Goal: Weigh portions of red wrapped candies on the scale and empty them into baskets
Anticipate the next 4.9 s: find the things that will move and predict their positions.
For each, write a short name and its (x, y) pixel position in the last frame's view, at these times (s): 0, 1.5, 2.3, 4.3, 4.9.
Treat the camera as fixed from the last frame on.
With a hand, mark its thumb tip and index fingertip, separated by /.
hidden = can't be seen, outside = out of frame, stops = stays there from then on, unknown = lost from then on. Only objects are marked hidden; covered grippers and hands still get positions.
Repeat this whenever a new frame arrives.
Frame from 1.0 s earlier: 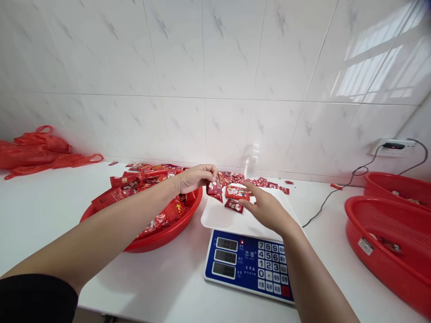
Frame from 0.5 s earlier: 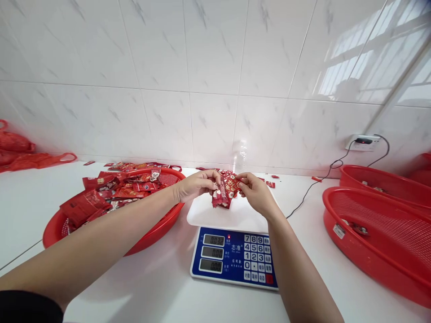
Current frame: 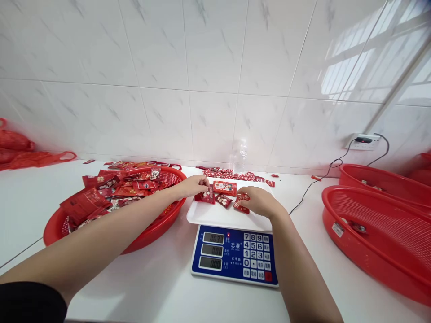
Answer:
right hand: (241, 202)/(237, 196) (251, 181)/(247, 174) (248, 181)/(244, 173) (238, 195)/(233, 186) (240, 193)/(235, 182)

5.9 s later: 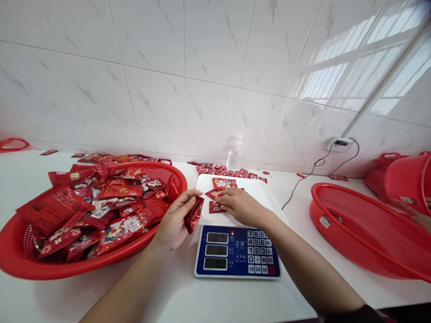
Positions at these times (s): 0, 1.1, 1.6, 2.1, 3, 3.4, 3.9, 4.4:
maroon wrapped candy: (215, 207) (217, 205) (215, 208) (214, 206) (214, 206) (210, 207) (235, 174) hidden
right hand: (221, 205)/(215, 206) (224, 219)/(222, 215) (224, 215)/(219, 209) (232, 197)/(229, 197) (216, 214)/(212, 192) (211, 213)/(208, 200) (234, 178)/(237, 174) (329, 193)/(337, 197)

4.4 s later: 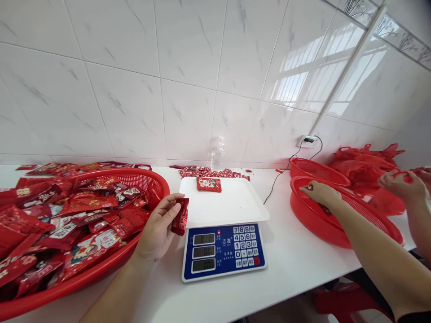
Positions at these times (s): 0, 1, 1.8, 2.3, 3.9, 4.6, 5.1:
large red candy packet with cartoon print: (209, 184) (245, 179) hidden hidden hidden hidden hidden
red candy with gold lettering: (181, 216) (187, 208) (212, 201) (218, 202) (210, 191) stops
red candy with gold emblem: hidden hidden hidden hidden (151, 185) (217, 202) (217, 202)
left hand: (183, 206)/(182, 197) (191, 212)/(184, 193) (206, 205)/(210, 196) (210, 200)/(213, 204) (145, 187)/(150, 185) (145, 216)/(144, 212) unknown
right hand: (302, 186)/(309, 189) (251, 181)/(249, 183) (240, 192)/(234, 176) (244, 183)/(237, 172) (242, 186)/(236, 177) stops

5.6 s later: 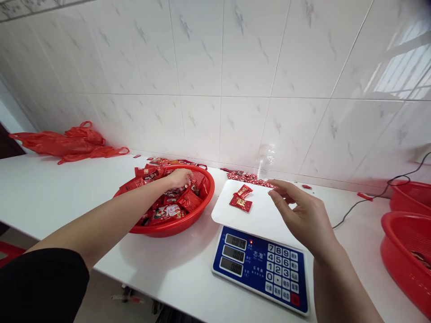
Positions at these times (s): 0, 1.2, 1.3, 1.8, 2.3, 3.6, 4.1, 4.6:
left hand: (189, 183)/(193, 181) (248, 183)/(252, 178) (244, 184)/(247, 180) (247, 198)/(241, 191) (248, 202)/(246, 194) (205, 199)/(205, 195) unknown
right hand: (273, 194)/(268, 183) (261, 201)/(256, 193) (264, 201)/(260, 194) (264, 211)/(255, 201) (261, 207)/(251, 198) (268, 202)/(262, 189) (264, 202)/(258, 190) (263, 205)/(256, 192)

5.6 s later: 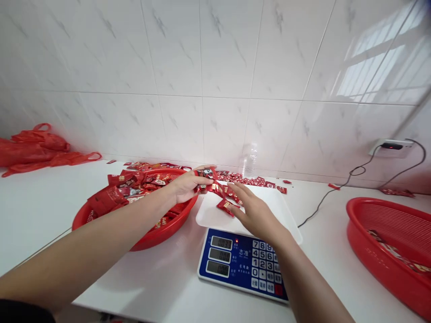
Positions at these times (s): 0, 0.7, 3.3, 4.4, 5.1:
red candy with pale lettering: (210, 173) (253, 203) (245, 208) stops
small dark red patterned candy: (202, 187) (211, 196) (220, 198) stops
small red candy with white label: hidden hidden hidden (179, 188) (228, 196)
left hand: (212, 183)/(215, 167) (225, 186)/(222, 183) unknown
right hand: (231, 204)/(228, 185) (248, 208)/(250, 202) (257, 193)/(255, 185) (252, 197)/(250, 189) (256, 194)/(252, 185)

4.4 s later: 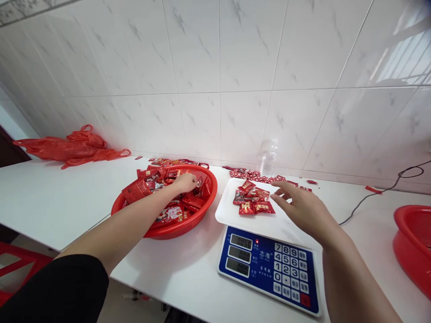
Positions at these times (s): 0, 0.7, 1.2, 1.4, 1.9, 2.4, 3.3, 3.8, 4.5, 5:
red candy with pale lettering: (263, 207) (263, 207) (263, 207) (263, 207) (263, 207) (263, 207) (263, 207) (258, 203) (388, 194) hidden
small red candy with white label: (198, 182) (246, 192) stops
left hand: (197, 184)/(195, 187) (243, 187)/(241, 190) (233, 220)/(237, 219) (225, 235)/(228, 237) (222, 233)/(225, 232) (221, 232)/(222, 232) (218, 227)/(218, 221) (217, 232)/(218, 222) (217, 237)/(219, 225) (218, 238)/(220, 227)
right hand: (276, 195)/(272, 187) (280, 192)/(275, 182) (281, 192)/(276, 182) (279, 194)/(274, 184) (275, 197)/(271, 186) (270, 197)/(266, 187) (277, 237)/(271, 217) (250, 214)/(251, 187) (378, 197)/(389, 189) (318, 194)/(323, 179)

